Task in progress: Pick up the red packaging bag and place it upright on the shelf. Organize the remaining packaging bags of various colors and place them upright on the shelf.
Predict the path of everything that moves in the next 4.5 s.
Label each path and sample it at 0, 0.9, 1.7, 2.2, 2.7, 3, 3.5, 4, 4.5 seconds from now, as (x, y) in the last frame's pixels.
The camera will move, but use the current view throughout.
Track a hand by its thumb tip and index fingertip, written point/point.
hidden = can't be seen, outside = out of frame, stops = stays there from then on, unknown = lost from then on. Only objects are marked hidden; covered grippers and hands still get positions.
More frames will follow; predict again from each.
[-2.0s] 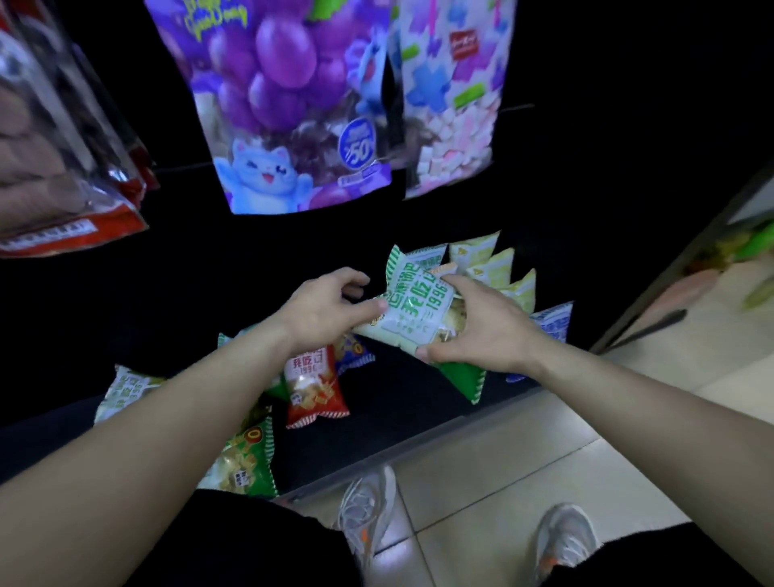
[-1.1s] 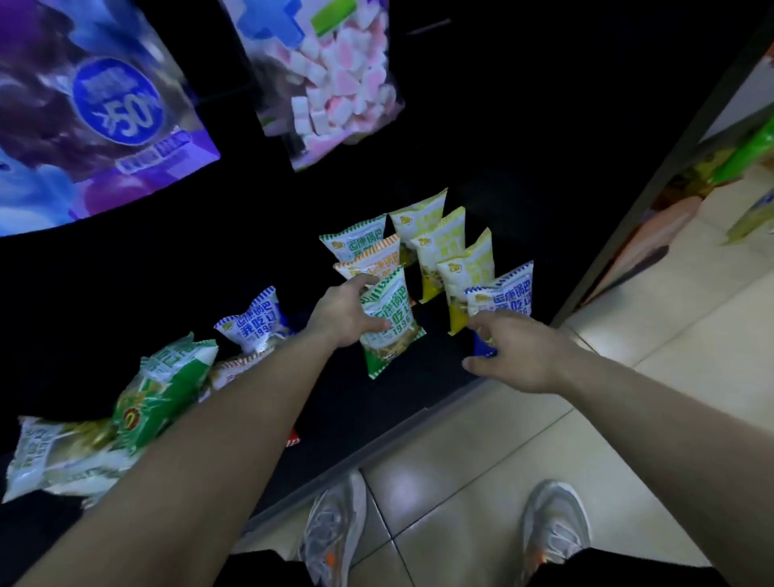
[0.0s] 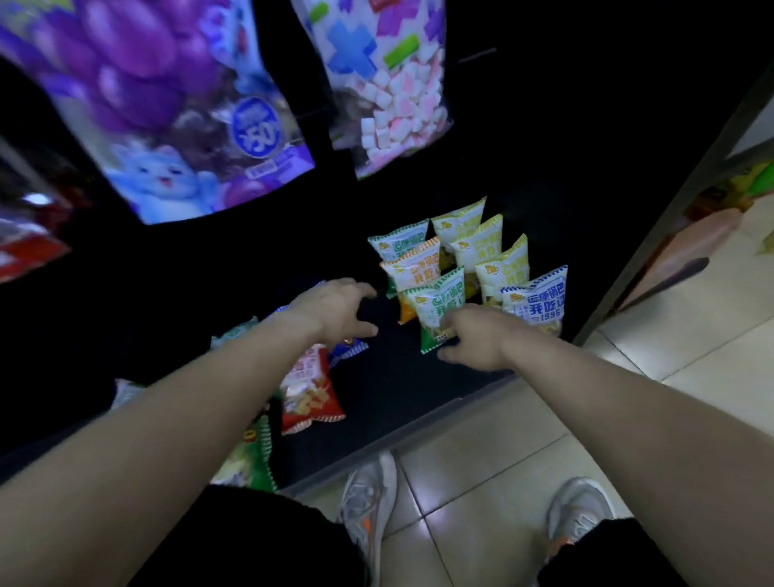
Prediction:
red and white snack bag: (307, 387) (304, 378) (406, 330) (453, 324) (480, 334) (482, 332) (465, 329) stops
blue and white snack bag: (342, 346) (342, 346) (342, 346) (342, 346) (342, 346) (342, 346) (342, 346) (307, 323) (317, 320)
left hand: (377, 327)/(371, 285) (244, 369)/(236, 335) (392, 350)/(384, 300) (455, 335)/(432, 291) (480, 342)/(460, 302) (480, 339)/(461, 298) (359, 349)/(347, 296) (237, 360)/(221, 321) (275, 345)/(257, 305)
right hand: (437, 353)/(443, 324) (287, 389)/(318, 362) (395, 371)/(415, 286) (530, 356)/(541, 345) (539, 361)/(544, 345) (521, 358)/(529, 344) (403, 335)/(415, 306) (310, 347)/(334, 315) (321, 346)/(341, 313)

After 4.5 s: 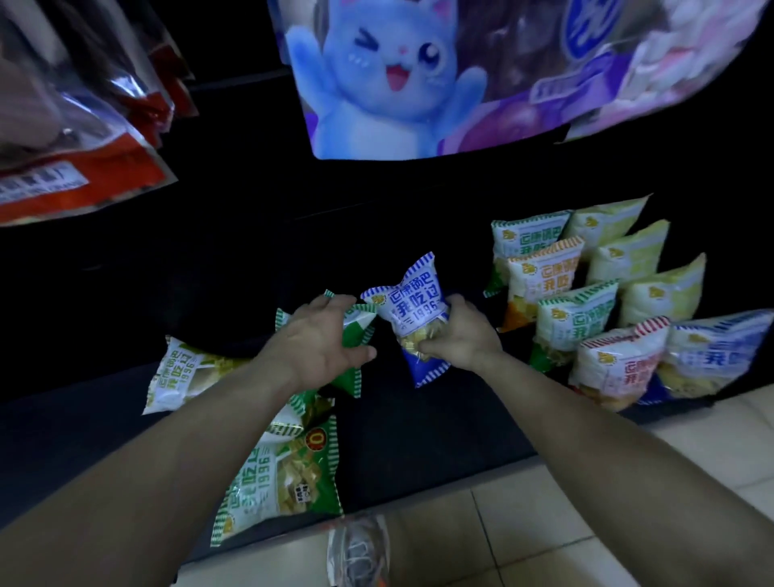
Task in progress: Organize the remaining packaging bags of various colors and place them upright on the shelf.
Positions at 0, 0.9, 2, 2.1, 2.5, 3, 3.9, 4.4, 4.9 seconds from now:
blue and white snack bag: (414, 317) (469, 284) (452, 263) stops
green and white snack bag: (353, 324) (353, 324) (353, 324) (353, 324) (306, 350) (320, 324) (485, 308) (475, 310) (460, 312)
left hand: (376, 349)/(353, 290) (466, 288)/(453, 248) (407, 309)/(383, 262) (356, 340)/(333, 293) (252, 370)/(224, 328) (264, 341)/(237, 303) (479, 329)/(447, 263) (466, 324)/(452, 275) (427, 325)/(412, 263)
right hand: (417, 352)/(439, 312) (555, 336)/(563, 294) (491, 339)/(495, 289) (456, 357)/(459, 307) (302, 352)/(348, 334) (303, 337)/(353, 294) (552, 385)/(550, 328) (559, 393)/(552, 341) (502, 376)/(502, 325)

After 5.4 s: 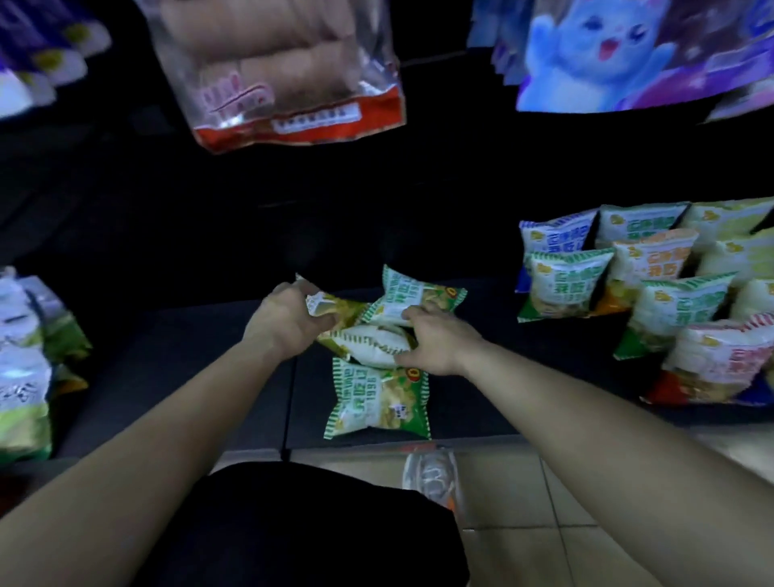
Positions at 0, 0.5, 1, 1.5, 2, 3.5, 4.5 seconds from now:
olive-yellow and white snack bag: (373, 345) (388, 325) (566, 305) (633, 282) (630, 320) (591, 314) (591, 314)
left hand: (338, 313)/(315, 289) (337, 304)/(316, 281) (551, 333)/(536, 248) (679, 317)/(626, 266) (686, 342)/(638, 273) (546, 313)/(532, 266) (397, 302)/(382, 277)
right hand: (393, 356)/(403, 308) (391, 342)/(392, 303) (595, 333)/(597, 284) (735, 313)/(736, 249) (671, 364)/(666, 281) (620, 339)/(617, 299) (425, 334)/(438, 300)

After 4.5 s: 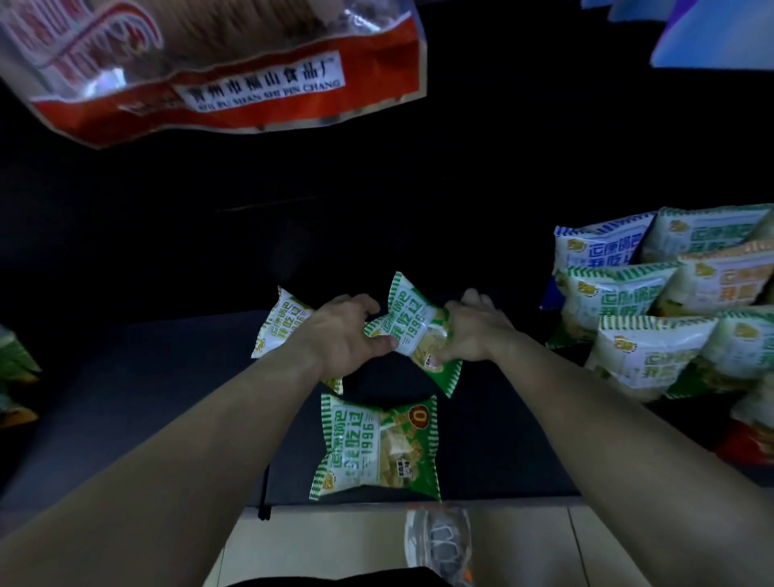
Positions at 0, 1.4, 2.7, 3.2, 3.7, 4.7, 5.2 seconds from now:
green and white snack bag: (418, 332) (697, 438) (723, 451) stops
green and white snack bag: (376, 447) (376, 447) (376, 447) (371, 451) (411, 438) (515, 307) (507, 278)
left hand: (397, 337)/(378, 301) (688, 454)/(679, 371) (377, 478)/(351, 381) (302, 458)/(287, 391) (333, 467)/(313, 389) (505, 323)/(486, 265) (494, 290)/(485, 240)
right hand: (431, 368)/(447, 321) outside (541, 533)/(523, 419) (382, 472)/(379, 389) (429, 494)/(436, 411) (645, 436)/(633, 371) (622, 409)/(616, 359)

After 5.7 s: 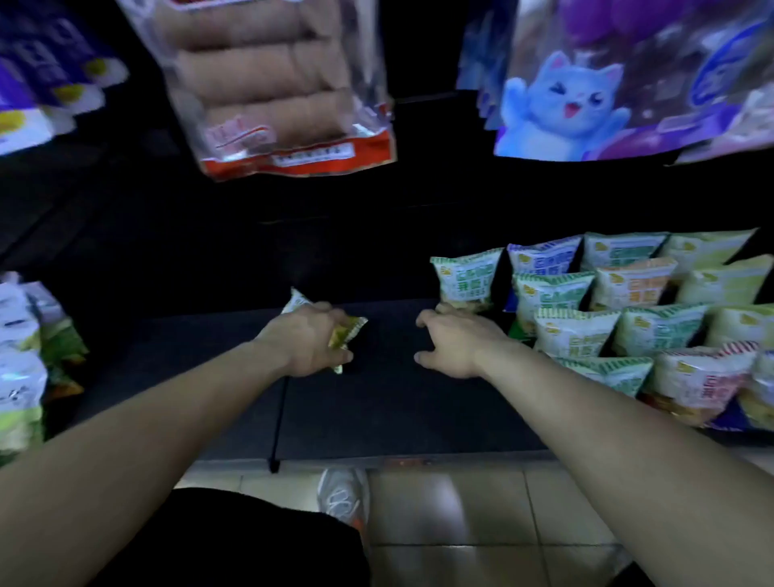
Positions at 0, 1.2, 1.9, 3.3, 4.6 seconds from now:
red and white snack bag: (701, 382) (701, 382) (701, 382) (701, 382) (681, 394)
green and white snack bag: (605, 374) (605, 374) (605, 374) (605, 374) (636, 395)
olive-yellow and white snack bag: (327, 327) (367, 335) (458, 332) (458, 296) (444, 309)
left hand: (353, 355)/(346, 320) (319, 353)/(310, 310) (466, 344)/(457, 287) (546, 345)/(527, 288) (625, 415)/(610, 347)
right hand: (414, 355)/(419, 319) (354, 384)/(374, 315) (587, 372)/(591, 339) (690, 363)/(698, 328) (726, 400)/(688, 350)

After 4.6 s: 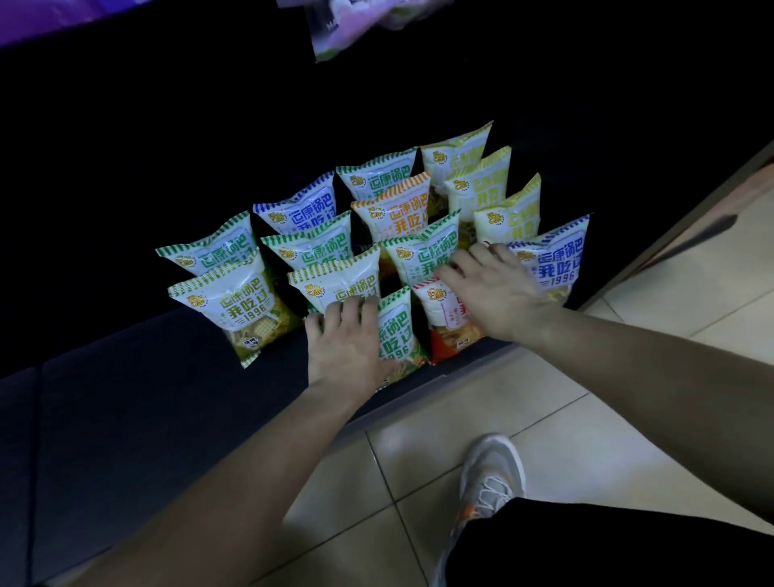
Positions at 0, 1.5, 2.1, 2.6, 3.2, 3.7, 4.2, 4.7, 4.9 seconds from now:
green and white snack bag: (423, 252) (423, 252) (438, 244) (442, 245) (428, 248) stops
red and white snack bag: (447, 315) (486, 292) (460, 283) stops
green and white snack bag: (311, 246) (311, 246) (311, 246) (311, 246) (311, 246) (311, 246) (311, 246) (289, 262) (296, 263)
green and white snack bag: (394, 339) (375, 349) stops
olive-yellow and white snack bag: (238, 309) (238, 309) (238, 309) (238, 309) (238, 309) (238, 309) (259, 308) (278, 308) (284, 301)
left hand: (403, 358)/(370, 293) (474, 315)/(458, 254) (439, 238)/(419, 206) (438, 227)/(422, 206) (408, 218)/(390, 185) (304, 266)/(284, 228) (225, 327)/(189, 260) (259, 326)/(221, 263) (266, 316)/(229, 257)
right hand: (483, 306)/(442, 268) (561, 291)/(544, 238) (515, 212)/(522, 183) (489, 202)/(495, 180) (443, 194)/(453, 168) (374, 242)/(374, 205) (290, 289)/(285, 226) (308, 307)/(281, 229) (319, 295)/(285, 224)

